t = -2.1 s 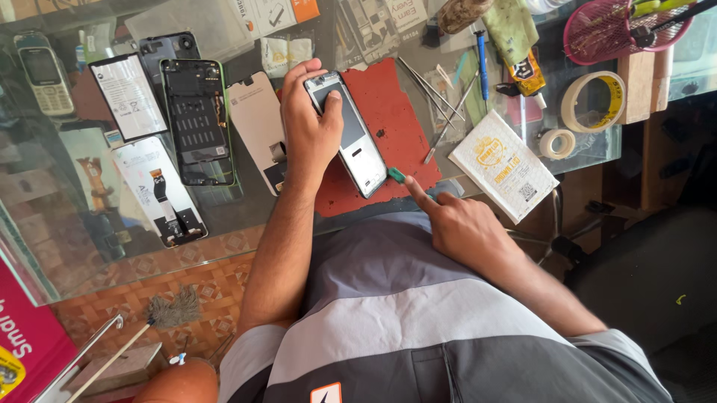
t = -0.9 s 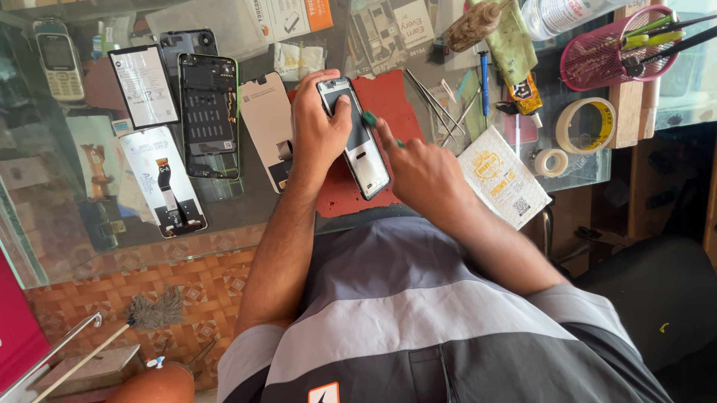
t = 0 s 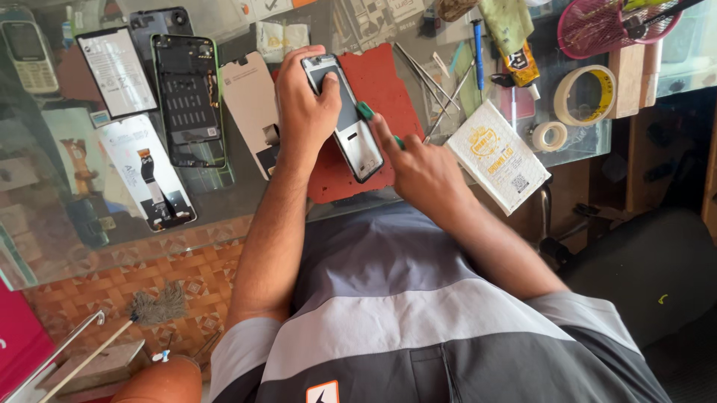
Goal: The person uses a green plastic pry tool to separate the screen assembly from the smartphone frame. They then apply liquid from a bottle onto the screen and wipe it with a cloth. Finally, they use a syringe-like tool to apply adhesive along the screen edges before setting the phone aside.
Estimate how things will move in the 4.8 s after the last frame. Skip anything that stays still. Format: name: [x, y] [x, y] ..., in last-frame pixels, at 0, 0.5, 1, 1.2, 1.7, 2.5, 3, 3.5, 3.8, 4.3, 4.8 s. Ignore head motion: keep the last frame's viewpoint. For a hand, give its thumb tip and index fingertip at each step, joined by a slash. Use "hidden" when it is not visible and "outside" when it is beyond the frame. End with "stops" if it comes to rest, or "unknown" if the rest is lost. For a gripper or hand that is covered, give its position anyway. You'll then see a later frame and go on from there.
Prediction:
silver smartphone frame: [344, 119] [343, 116] [341, 116] [343, 116] [349, 120] [342, 119] [333, 107] [338, 118] [340, 116] [328, 91] [329, 94]
green toothbrush-like tool: [390, 134] [401, 157] [401, 157] [423, 181] [394, 97] [382, 102] [437, 154] [404, 185] [399, 141] [412, 127] [408, 128]
left hand: [327, 75]/[320, 52] [326, 75]/[320, 53] [325, 72]/[317, 51] [325, 73]/[318, 50] [343, 82]/[336, 52] [331, 80]/[319, 52] [313, 86]/[292, 58] [319, 113]/[291, 90] [319, 110]/[290, 88] [303, 67]/[277, 39] [305, 66]/[283, 39]
right hand: [405, 165]/[381, 116] [415, 181]/[392, 135] [415, 182]/[391, 137] [437, 208]/[411, 167] [407, 133]/[393, 81] [399, 138]/[382, 91] [442, 184]/[432, 140] [414, 207]/[394, 165] [403, 171]/[395, 123] [424, 154]/[402, 111] [426, 161]/[405, 112]

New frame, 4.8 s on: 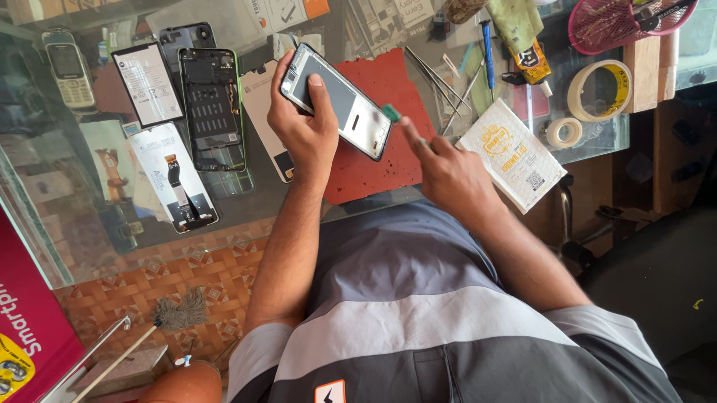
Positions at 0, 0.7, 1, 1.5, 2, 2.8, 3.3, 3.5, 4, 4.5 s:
silver smartphone frame: [337, 103] [342, 114] [342, 114] [366, 141] [369, 144] [360, 129] [337, 103] [357, 130] [363, 131] [369, 141]
green toothbrush-like tool: [414, 133] [407, 161] [412, 138] [399, 100] [378, 113] [420, 188] [482, 86] [488, 93] [503, 110] [503, 110]
left hand: [314, 77]/[293, 53] [321, 100]/[295, 77] [322, 105]/[295, 84] [355, 101]/[345, 81] [357, 103]/[347, 85] [338, 99]/[321, 77] [309, 117]/[262, 95] [328, 125]/[311, 105] [352, 145]/[338, 138] [369, 142]/[349, 129]
right hand: [434, 165]/[411, 118] [418, 187]/[402, 140] [424, 172]/[415, 125] [404, 129]/[390, 78] [394, 135]/[375, 89] [430, 219]/[409, 176] [489, 123]/[491, 80] [478, 69]/[541, 9] [465, 21]/outside [518, 7]/outside

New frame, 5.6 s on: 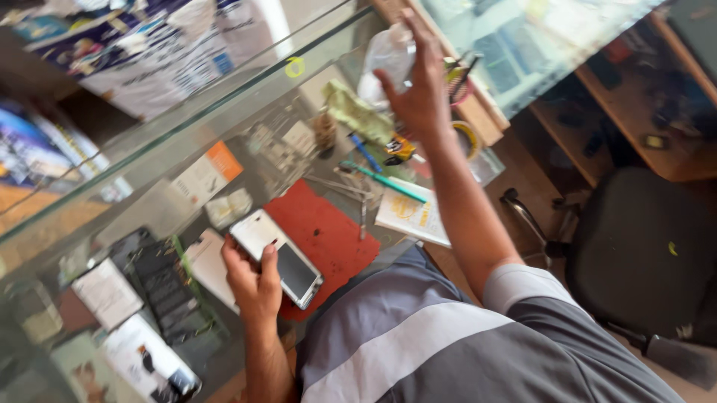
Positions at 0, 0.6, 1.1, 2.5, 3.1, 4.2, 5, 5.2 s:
silver smartphone frame: [277, 257] [260, 257] [256, 245] [271, 293] [272, 295] [259, 295] [233, 280] [235, 279]
clear spray bottle: [387, 65] [419, 115] [346, 220] [336, 247] [329, 242] [325, 249] [322, 259] [319, 256]
left hand: [269, 247]/[238, 229] [249, 248]/[221, 231] [246, 236]/[215, 219] [261, 277]/[235, 230] [268, 282]/[230, 229] [253, 280]/[210, 232] [226, 268]/[174, 227] [229, 268]/[177, 226]
right hand: [376, 75]/[411, 13] [454, 106]/[501, 21] [335, 229]/[345, 191] [324, 254]/[286, 183] [309, 257]/[278, 192] [303, 264]/[273, 211] [304, 277]/[272, 237] [302, 274]/[271, 229]

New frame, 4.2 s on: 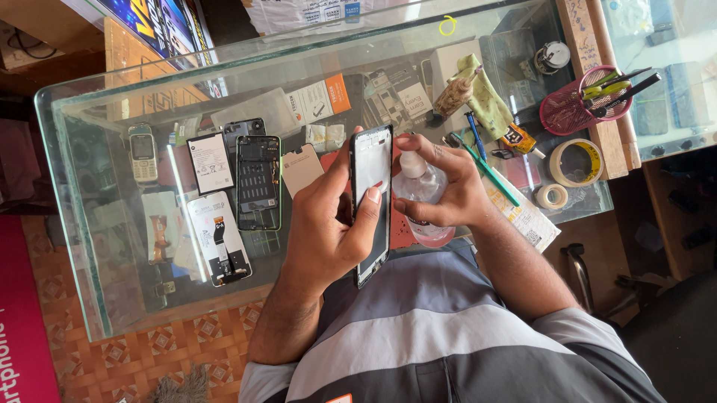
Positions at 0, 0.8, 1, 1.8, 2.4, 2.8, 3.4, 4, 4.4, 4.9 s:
silver smartphone frame: [372, 204] [358, 180] [360, 180] [365, 182] [336, 153] [318, 144] [328, 166] [369, 182] stops
clear spray bottle: [423, 199] [416, 206] [417, 202] [425, 202] [430, 212] [430, 220] [522, 157] [563, 64] [556, 66] [556, 66]
left hand: [373, 188]/[358, 128] [356, 166]/[334, 108] [358, 167]/[336, 109] [364, 168]/[344, 108] [332, 146]/[297, 90] [312, 141]/[277, 92] [323, 153]/[304, 114] [368, 167]/[365, 152] [370, 167]/[365, 145] [368, 168]/[353, 141]
right hand: [398, 203]/[400, 141] [394, 215]/[389, 164] [395, 212]/[392, 155] [400, 212]/[397, 154] [407, 231]/[411, 172] [408, 238]/[415, 186] [497, 141]/[597, 80] [563, 47]/[642, 22] [482, 122]/[482, 120] [479, 143]/[482, 134]

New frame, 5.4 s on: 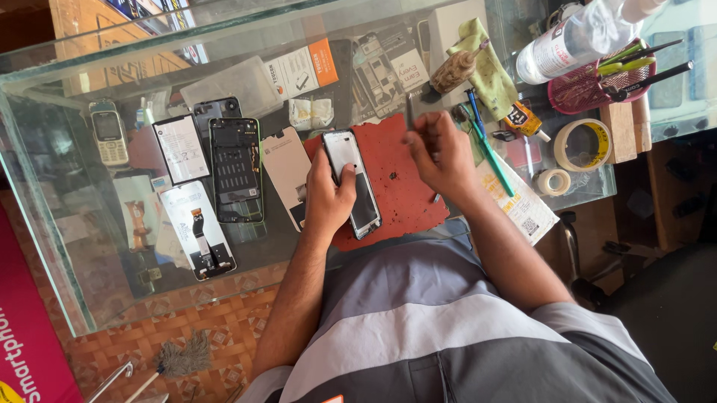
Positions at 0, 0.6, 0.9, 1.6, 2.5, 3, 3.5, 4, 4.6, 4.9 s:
metal tweezers: [410, 114] [384, 115] [385, 119] [378, 126] [394, 181] [408, 215] [385, 160] [385, 157] [379, 135] [389, 148]
left hand: [349, 165]/[341, 147] [347, 167]/[326, 129] stops
right hand: [411, 138]/[420, 128] [369, 125]/[379, 109] [367, 127]/[379, 114] [364, 129]/[369, 121] [381, 181]/[388, 180] [399, 214]/[404, 215] [377, 160]/[382, 160] [376, 154]/[381, 156] [366, 131]/[372, 132] [367, 143]/[378, 145]

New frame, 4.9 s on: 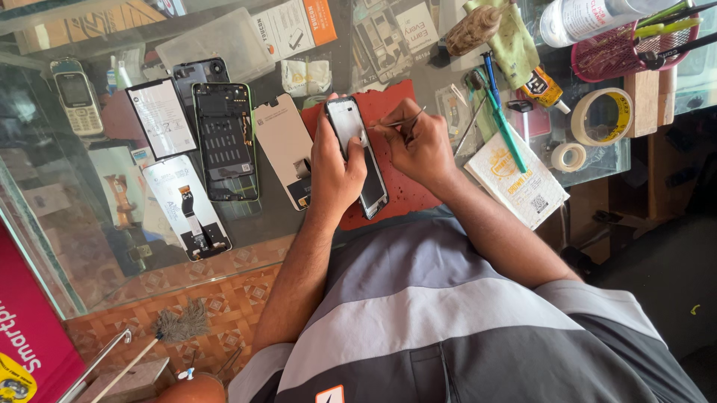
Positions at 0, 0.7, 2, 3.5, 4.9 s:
metal tweezers: [400, 122] [401, 141] [437, 115] stops
right hand: [378, 118]/[390, 121] [385, 143]/[396, 141] [453, 92]/[468, 79] [358, 106]/[359, 101] [387, 203]/[387, 198]

